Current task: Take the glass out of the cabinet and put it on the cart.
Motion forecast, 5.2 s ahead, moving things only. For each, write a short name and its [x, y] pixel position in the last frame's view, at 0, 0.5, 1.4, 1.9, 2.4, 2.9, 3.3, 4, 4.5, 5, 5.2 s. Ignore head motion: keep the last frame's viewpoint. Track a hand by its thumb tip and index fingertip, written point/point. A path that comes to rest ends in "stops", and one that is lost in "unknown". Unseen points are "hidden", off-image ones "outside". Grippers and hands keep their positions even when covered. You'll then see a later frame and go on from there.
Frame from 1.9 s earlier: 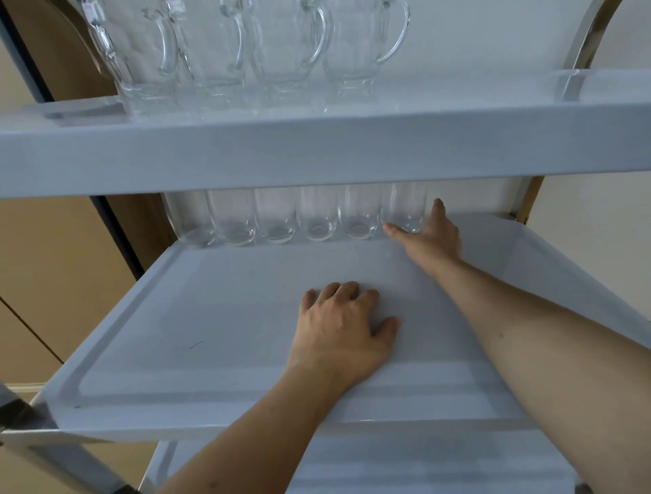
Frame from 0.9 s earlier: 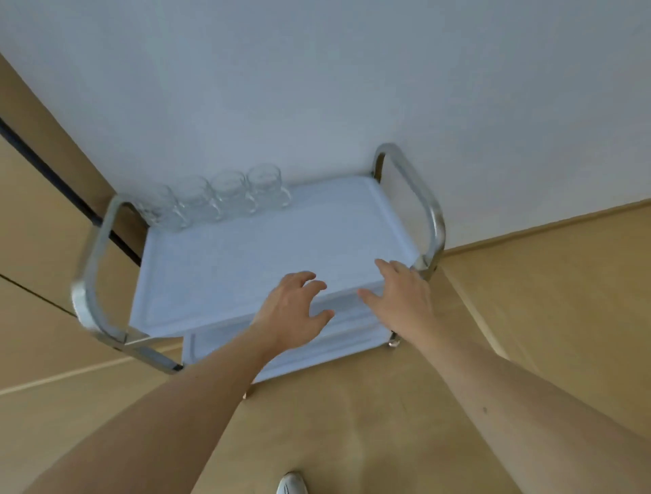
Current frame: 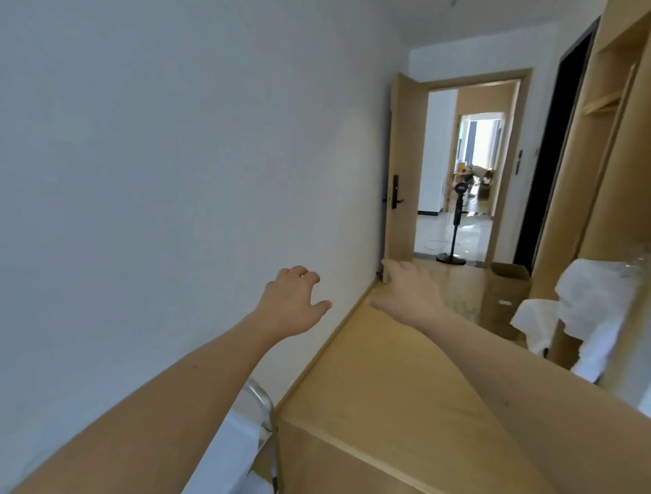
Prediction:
left hand: [329, 298]/[316, 275] [415, 274]/[406, 256] [473, 244]/[468, 229] [464, 219]/[466, 207] [501, 227]/[502, 216] [552, 224]/[553, 216] [582, 229]/[586, 222] [615, 225]/[629, 221] outside outside outside
right hand: [365, 298]/[384, 260] [439, 288]/[460, 263] [480, 253]/[498, 238] [476, 228]/[495, 215] [511, 233]/[533, 223] [564, 231]/[588, 226] [591, 239]/[618, 235] [621, 236]/outside outside outside outside

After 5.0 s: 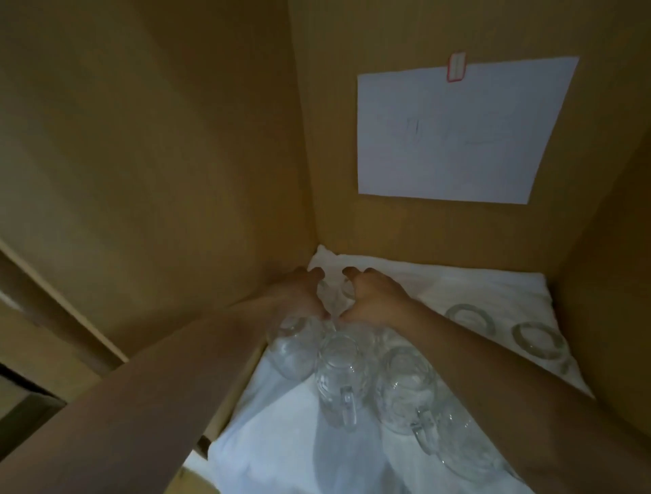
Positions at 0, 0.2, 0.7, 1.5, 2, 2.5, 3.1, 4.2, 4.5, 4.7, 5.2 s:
clear glass mug with handle: [311, 306] [312, 306] [317, 310] [250, 239] outside hidden hidden hidden hidden hidden hidden
tall clear glass tumbler: [341, 303] [357, 302] [385, 252] [503, 313] hidden hidden hidden hidden hidden hidden hidden
left hand: [329, 319]/[323, 279] [331, 318]/[325, 280] [337, 310]/[327, 279] [315, 208]/[324, 200] [388, 381]/[414, 316] unknown
right hand: [335, 322]/[344, 276] [343, 311]/[344, 274] [359, 262]/[388, 230] [455, 320]/outside unknown

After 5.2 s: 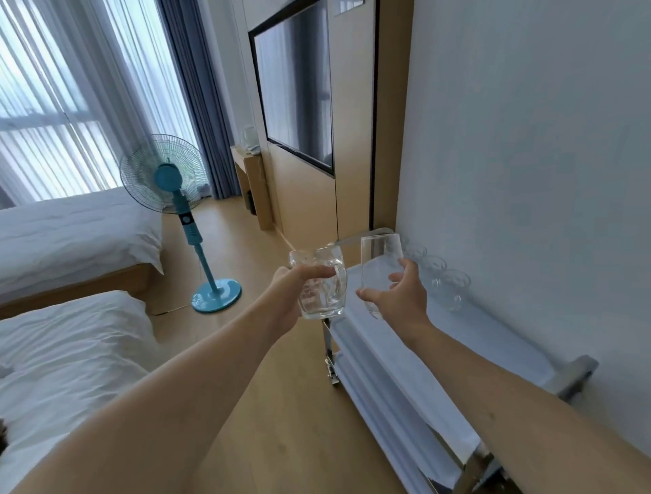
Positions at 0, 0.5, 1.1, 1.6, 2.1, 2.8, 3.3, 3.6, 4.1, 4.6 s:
clear glass mug with handle: [319, 282] [349, 255] [415, 297] [472, 320] [486, 321] [479, 313] stops
tall clear glass tumbler: [382, 273] [392, 255] [460, 289] [520, 305] [542, 319] [538, 319] [535, 320] [527, 318] [456, 289] [396, 285]
left hand: [338, 273]/[324, 270] [358, 239]/[354, 242] [420, 288]/[425, 261] [467, 318]/[482, 288] [476, 319]/[499, 295] [473, 310]/[489, 288] [475, 307]/[484, 279] [466, 303]/[473, 278] [418, 275]/[429, 251] [375, 273]/[385, 253]
right hand: [357, 288]/[398, 259] [372, 260]/[415, 251] [438, 287]/[489, 296] [491, 312]/[538, 318] [509, 322]/[550, 330] [506, 320]/[544, 329] [504, 320]/[543, 331] [494, 320]/[539, 330] [433, 292]/[479, 298] [378, 292]/[424, 294]

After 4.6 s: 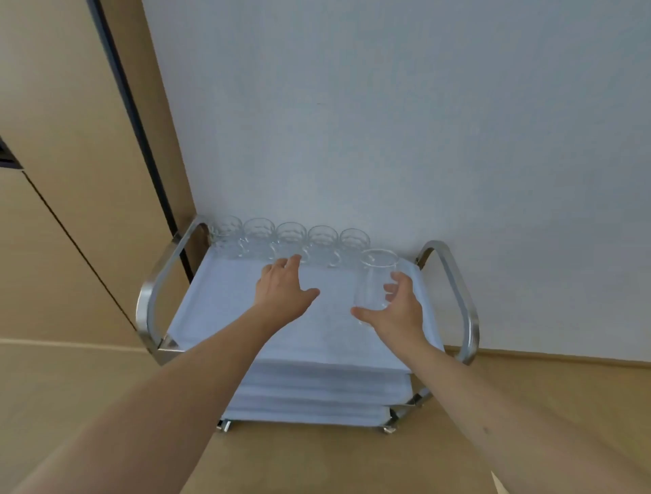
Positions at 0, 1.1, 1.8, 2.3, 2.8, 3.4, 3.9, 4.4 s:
tall clear glass tumbler: [377, 285] [333, 420] [321, 396] [337, 364] [350, 335] [352, 323] [351, 335] [351, 335]
left hand: [316, 287]/[296, 253] [304, 416]/[291, 387] [301, 362]/[293, 347] [323, 350]/[321, 334] [328, 358]/[325, 343] [328, 357]/[325, 342] [327, 356]/[325, 342] [326, 362]/[322, 357]
right hand: [349, 308]/[391, 273] [314, 430]/[343, 392] [312, 375]/[337, 353] [333, 347]/[356, 329] [343, 316]/[364, 305] [347, 305]/[371, 294] [344, 322]/[369, 310] [344, 373]/[356, 354]

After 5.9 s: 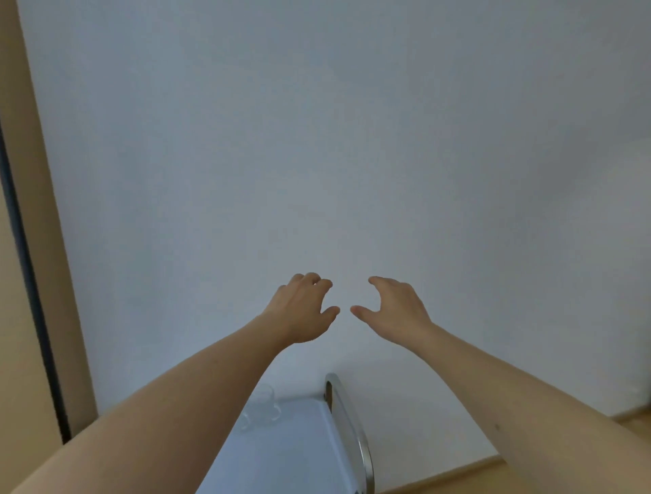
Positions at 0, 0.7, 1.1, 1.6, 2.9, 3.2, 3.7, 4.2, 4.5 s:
left hand: [336, 304]/[327, 278] [448, 304]/[450, 282] [537, 334]/[543, 312] outside outside outside outside unknown
right hand: [352, 304]/[372, 275] [466, 317]/[500, 297] [564, 354]/[613, 343] outside outside outside outside unknown

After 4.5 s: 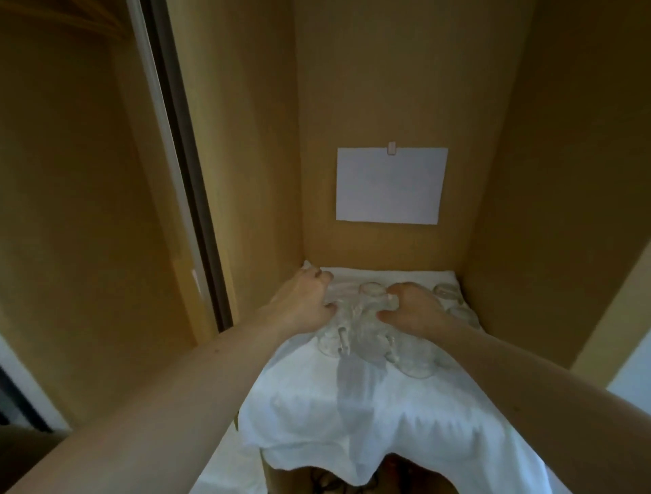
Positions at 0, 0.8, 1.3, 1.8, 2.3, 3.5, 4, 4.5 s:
clear glass mug with handle: [373, 296] [373, 296] [378, 301] [365, 297] [345, 231] [331, 233] [445, 267] outside
clear glass mug with handle: [417, 297] [417, 297] [414, 307] [409, 303] [412, 227] [430, 239] [563, 289] outside
left hand: [336, 303]/[327, 274] [376, 289]/[367, 269] [394, 294]/[375, 281] [385, 286]/[368, 272] [356, 216]/[341, 218] [328, 225]/[338, 231] [456, 271]/[460, 264] outside
right hand: [373, 313]/[387, 298] [397, 291]/[408, 274] [399, 313]/[396, 286] [402, 310]/[394, 283] [409, 217]/[416, 225] [417, 240]/[416, 236] [598, 293]/[540, 282] outside

